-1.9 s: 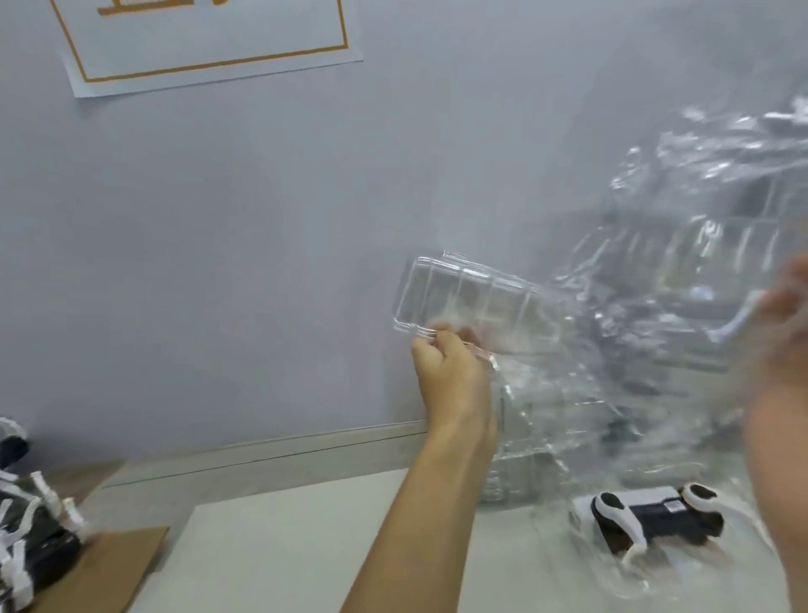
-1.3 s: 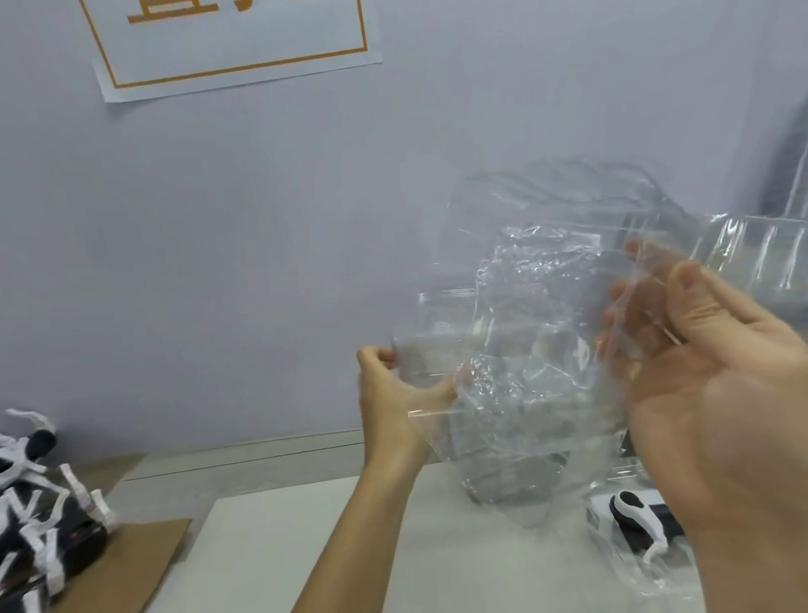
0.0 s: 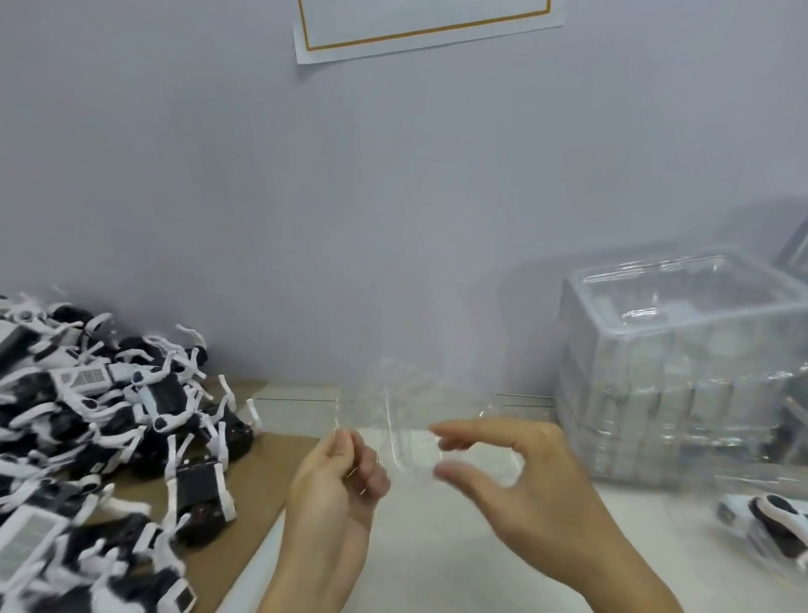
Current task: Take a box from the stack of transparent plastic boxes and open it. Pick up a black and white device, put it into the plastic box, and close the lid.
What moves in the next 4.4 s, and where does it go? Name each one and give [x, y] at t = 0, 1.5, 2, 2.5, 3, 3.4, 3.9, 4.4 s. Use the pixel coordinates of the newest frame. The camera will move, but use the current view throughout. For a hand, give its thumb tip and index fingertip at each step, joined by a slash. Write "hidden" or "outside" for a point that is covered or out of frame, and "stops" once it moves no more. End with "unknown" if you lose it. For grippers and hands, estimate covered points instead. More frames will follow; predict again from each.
clear plastic box: [429, 430] [477, 517] [478, 526] stops
black and white robot dog: [199, 495] hidden [433, 425] [466, 378] [538, 375] [481, 405] [512, 415] [473, 468]
left hand: [345, 429]/[355, 448] [231, 443]/[228, 433] [372, 389]/[392, 384] [417, 386]/[423, 374] [454, 377]/[431, 328] [429, 378]/[442, 370] [403, 433]/[408, 412] [394, 447]/[416, 427]
right hand: [430, 463]/[426, 437] [529, 450]/[540, 415] [465, 467]/[485, 366] [499, 382]/[461, 397] [531, 407]/[537, 373] [497, 427]/[486, 377] [530, 432]/[517, 414] [494, 472]/[478, 462]

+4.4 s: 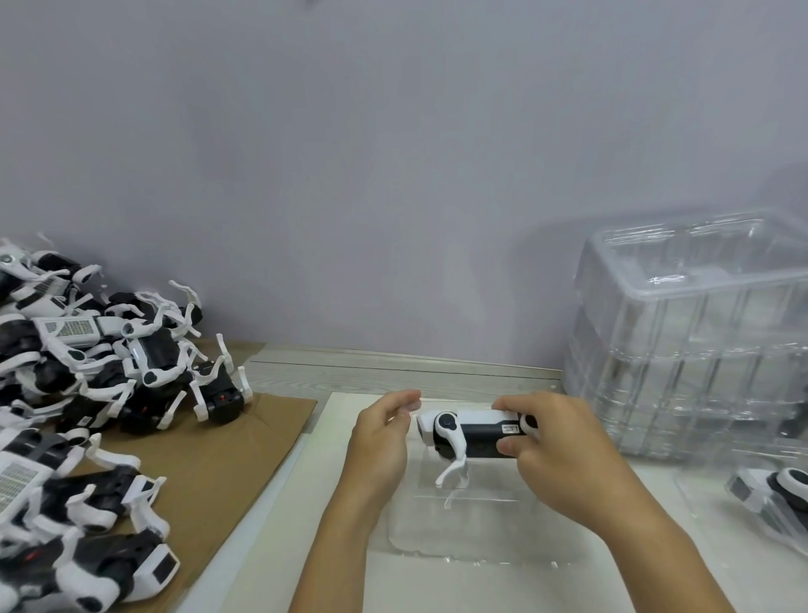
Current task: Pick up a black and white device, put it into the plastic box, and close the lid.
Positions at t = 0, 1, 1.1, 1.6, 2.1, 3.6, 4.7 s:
clear plastic box: [485, 493] [483, 493] [484, 493] [485, 493] [489, 489] [493, 472] [494, 463]
left hand: [397, 410]/[421, 391] [433, 403]/[429, 393] [438, 408]/[428, 393] [439, 416]/[426, 393] [439, 412]/[425, 391] [436, 405]/[417, 432] [525, 467]/[498, 391]
right hand: [502, 437]/[486, 427] [495, 432]/[486, 400] [496, 431]/[487, 398] [490, 436]/[486, 405] [503, 424]/[507, 434] [520, 413]/[546, 451] [524, 404]/[532, 406]

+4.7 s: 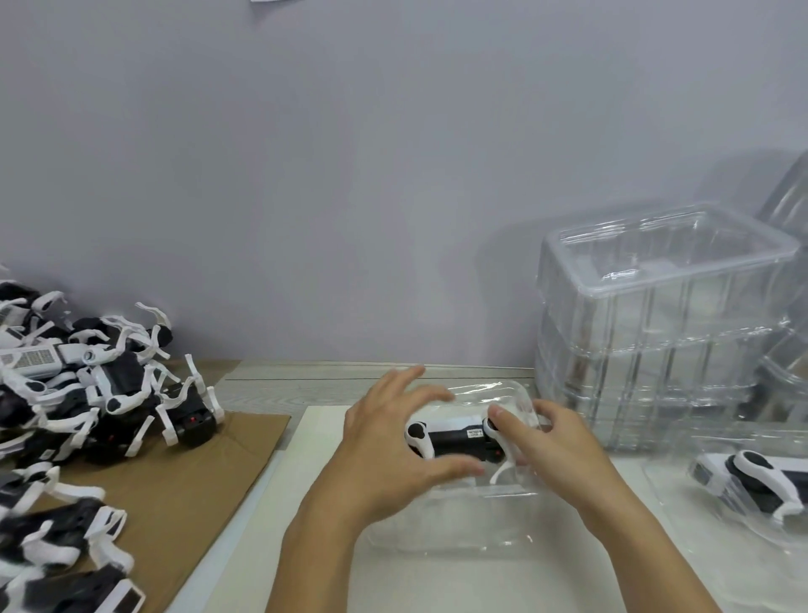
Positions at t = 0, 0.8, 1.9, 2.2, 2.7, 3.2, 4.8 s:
clear plastic box: [457, 468] [456, 453] [380, 394] [420, 407] [444, 401] [435, 488] hidden
black and white robot dog: [454, 440] [439, 435] [399, 372] [437, 389] [419, 391] [445, 456] hidden
left hand: [488, 469]/[462, 394] [489, 477]/[445, 428] [311, 349]/[383, 346] [390, 371]/[431, 378] [458, 426]/[421, 384] [481, 448]/[445, 396] unknown
right hand: [491, 406]/[501, 406] [546, 377]/[516, 399] [495, 378]/[478, 363] [450, 431]/[457, 382] [541, 363]/[506, 358] [500, 421]/[490, 382] [474, 363]/[438, 343]

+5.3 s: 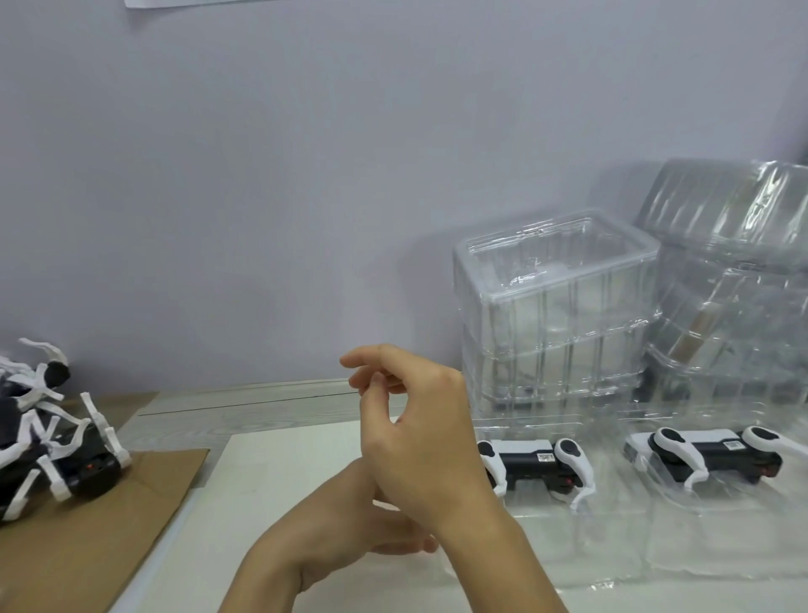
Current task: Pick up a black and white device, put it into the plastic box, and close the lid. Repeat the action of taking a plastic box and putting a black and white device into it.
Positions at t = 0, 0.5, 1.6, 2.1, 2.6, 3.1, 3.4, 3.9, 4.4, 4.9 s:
bunch of nested clear plastic boxes: [557, 278] [557, 278] [557, 278] [557, 278] [557, 278] [557, 278] [591, 280] [585, 280] [585, 278] [571, 285]
clear plastic box: hidden hidden hidden hidden hidden [584, 252] [628, 253] [632, 250] [642, 241] [487, 109]

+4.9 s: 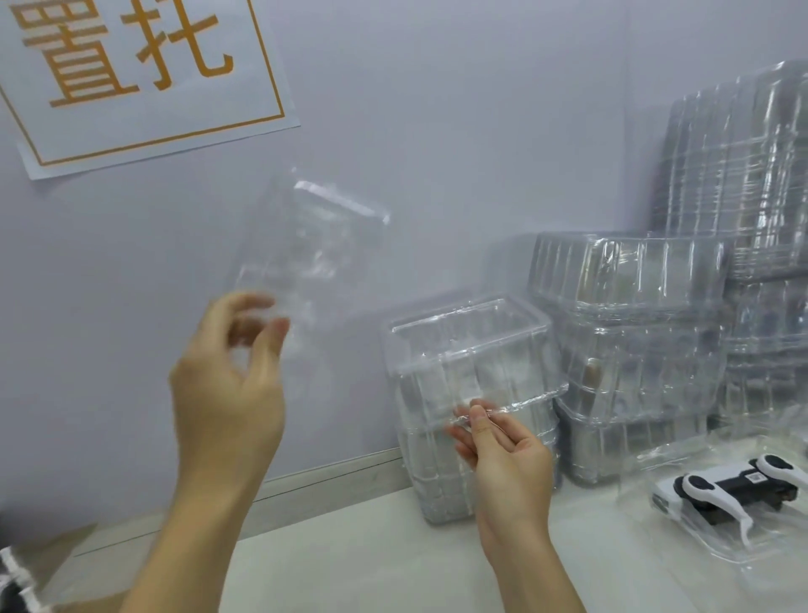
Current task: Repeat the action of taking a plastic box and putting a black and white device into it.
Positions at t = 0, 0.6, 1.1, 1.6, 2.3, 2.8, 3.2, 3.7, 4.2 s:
clear plastic box: [303, 278] [211, 506] [276, 536] [266, 588] outside outside outside outside outside
black and white robot dog: outside outside outside outside outside [2, 610] [112, 531] [247, 512] [342, 480]
left hand: [277, 318]/[276, 307] [252, 547]/[252, 522] [312, 601]/[322, 560] [239, 545]/[234, 531] [124, 521]/[110, 510] [38, 584]/[56, 574] [92, 497]/[91, 494] [215, 503]/[219, 510] [308, 524]/[320, 518]
right hand: [474, 409]/[469, 403] [467, 398]/[456, 434] [358, 499]/[366, 492] [363, 510]/[368, 502] [387, 491]/[392, 502] [399, 485]/[391, 500] [397, 483]/[384, 495] [323, 473]/[299, 498] [340, 487]/[335, 500]

